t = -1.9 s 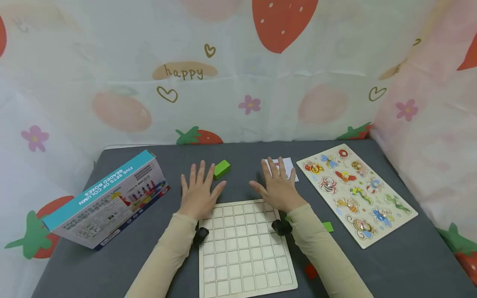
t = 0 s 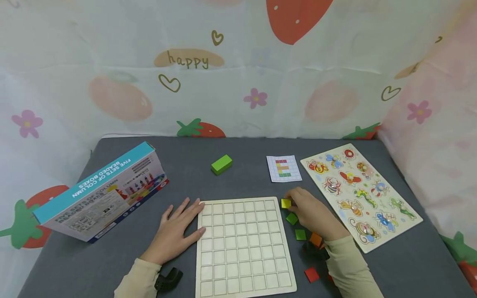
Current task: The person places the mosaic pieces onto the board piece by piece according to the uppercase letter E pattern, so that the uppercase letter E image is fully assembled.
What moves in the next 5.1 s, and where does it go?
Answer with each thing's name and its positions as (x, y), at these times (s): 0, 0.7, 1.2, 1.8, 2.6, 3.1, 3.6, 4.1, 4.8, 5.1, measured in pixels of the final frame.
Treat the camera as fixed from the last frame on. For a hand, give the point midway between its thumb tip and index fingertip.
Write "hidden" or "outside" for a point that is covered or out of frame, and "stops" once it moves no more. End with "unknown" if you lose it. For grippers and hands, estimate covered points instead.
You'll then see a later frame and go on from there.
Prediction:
yellow square mosaic tile: (286, 203) (236, 213) (229, 218) stops
yellow square mosaic tile: hidden (306, 214) (306, 214) (306, 214) (306, 214) (306, 214) (306, 213) (297, 204) (256, 212) (246, 216)
right hand: (280, 200) (235, 212) (228, 215) (227, 216) (267, 202) (295, 207) (297, 209) (290, 203) (254, 209) (244, 212)

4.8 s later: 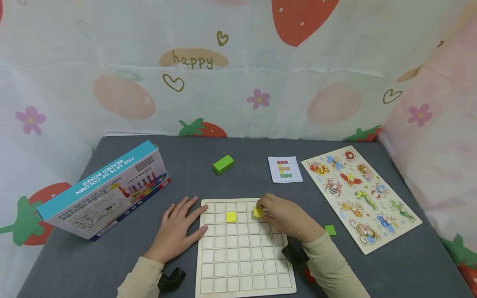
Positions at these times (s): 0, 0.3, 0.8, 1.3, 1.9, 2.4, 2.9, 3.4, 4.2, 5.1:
yellow square mosaic tile: (258, 212) (247, 216) (243, 216) stops
green square mosaic tile: (293, 218) (293, 218) (293, 218) (293, 218) (293, 218) (292, 218) (291, 217) (290, 212) (258, 216) (252, 216)
right hand: (255, 209) (245, 212) (241, 213) (240, 213) (267, 209) (287, 214) (284, 214) (283, 211) (254, 213) (251, 215)

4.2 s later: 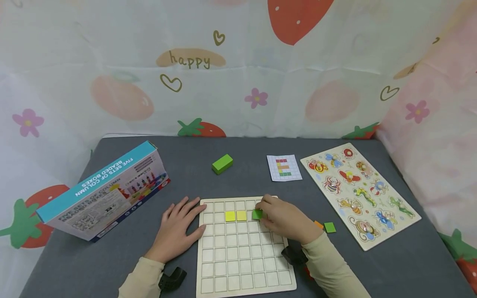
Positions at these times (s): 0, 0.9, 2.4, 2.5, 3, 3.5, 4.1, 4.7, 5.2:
green square mosaic tile: (329, 228) (329, 228) (329, 226) (328, 226) (323, 227) (321, 216) (267, 210) (233, 227) (231, 227)
right hand: (254, 211) (251, 214) (316, 223) (316, 223) (314, 223) (313, 215) (266, 210) (235, 224) (231, 225)

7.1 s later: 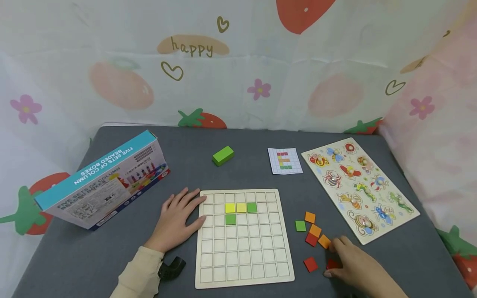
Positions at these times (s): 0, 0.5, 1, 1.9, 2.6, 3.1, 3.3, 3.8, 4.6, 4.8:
red square mosaic tile: (332, 265) (326, 255) (320, 247) (270, 227) (233, 231) stops
right hand: (316, 257) (314, 250) (309, 243) (265, 227) (231, 228) (229, 229) (229, 231) (228, 229) (235, 231) (256, 213)

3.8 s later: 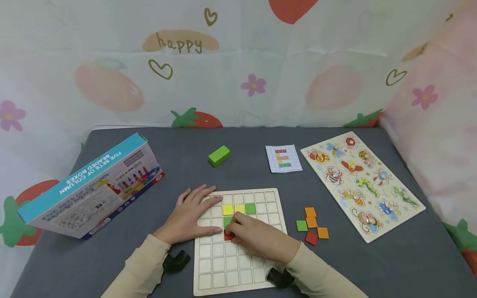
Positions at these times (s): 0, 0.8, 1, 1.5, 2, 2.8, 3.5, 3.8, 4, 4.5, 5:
orange square mosaic tile: (310, 212) (310, 212) (310, 212) (309, 212) (308, 210) (299, 201) (249, 230) (243, 233) stops
right hand: (226, 233) (233, 234) (255, 215) (299, 202) (299, 207) (290, 201) (245, 226) (241, 229) (239, 229) (238, 230) (264, 220)

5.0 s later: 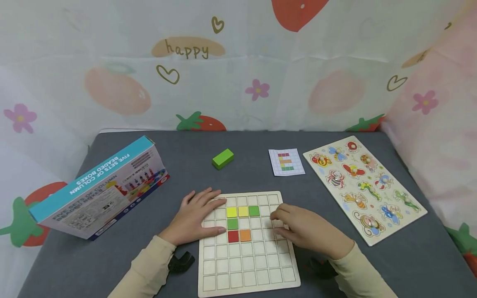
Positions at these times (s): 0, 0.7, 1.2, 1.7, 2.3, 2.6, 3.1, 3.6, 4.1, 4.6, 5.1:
orange square mosaic tile: (314, 225) (314, 225) (312, 220) (309, 216) (279, 227) (265, 233) (257, 235) stops
right hand: (267, 222) (303, 221) (304, 218) (301, 216) (275, 225) (263, 230) (254, 232) (254, 232) (261, 228) (302, 225) (319, 234)

